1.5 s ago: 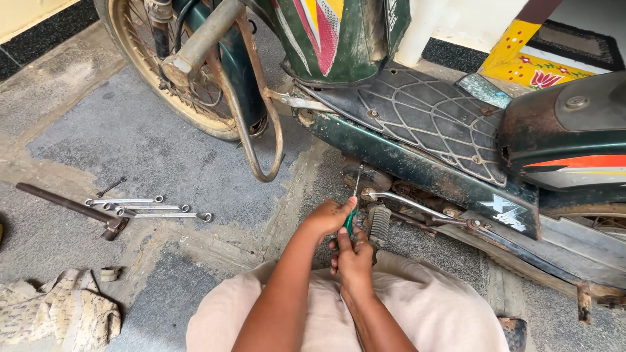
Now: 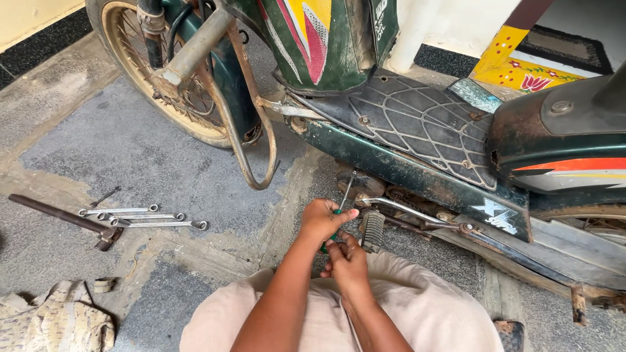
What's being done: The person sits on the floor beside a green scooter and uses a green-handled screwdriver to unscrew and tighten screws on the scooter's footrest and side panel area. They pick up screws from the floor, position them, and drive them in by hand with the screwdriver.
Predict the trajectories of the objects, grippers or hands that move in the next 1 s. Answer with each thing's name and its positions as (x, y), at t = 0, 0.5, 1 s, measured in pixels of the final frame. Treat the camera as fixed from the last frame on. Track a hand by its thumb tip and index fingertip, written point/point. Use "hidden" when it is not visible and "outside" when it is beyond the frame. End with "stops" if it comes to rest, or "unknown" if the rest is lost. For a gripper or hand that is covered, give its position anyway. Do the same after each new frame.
right hand: (329, 242)/(334, 232) (328, 239)/(344, 224) (349, 222)/(339, 234)

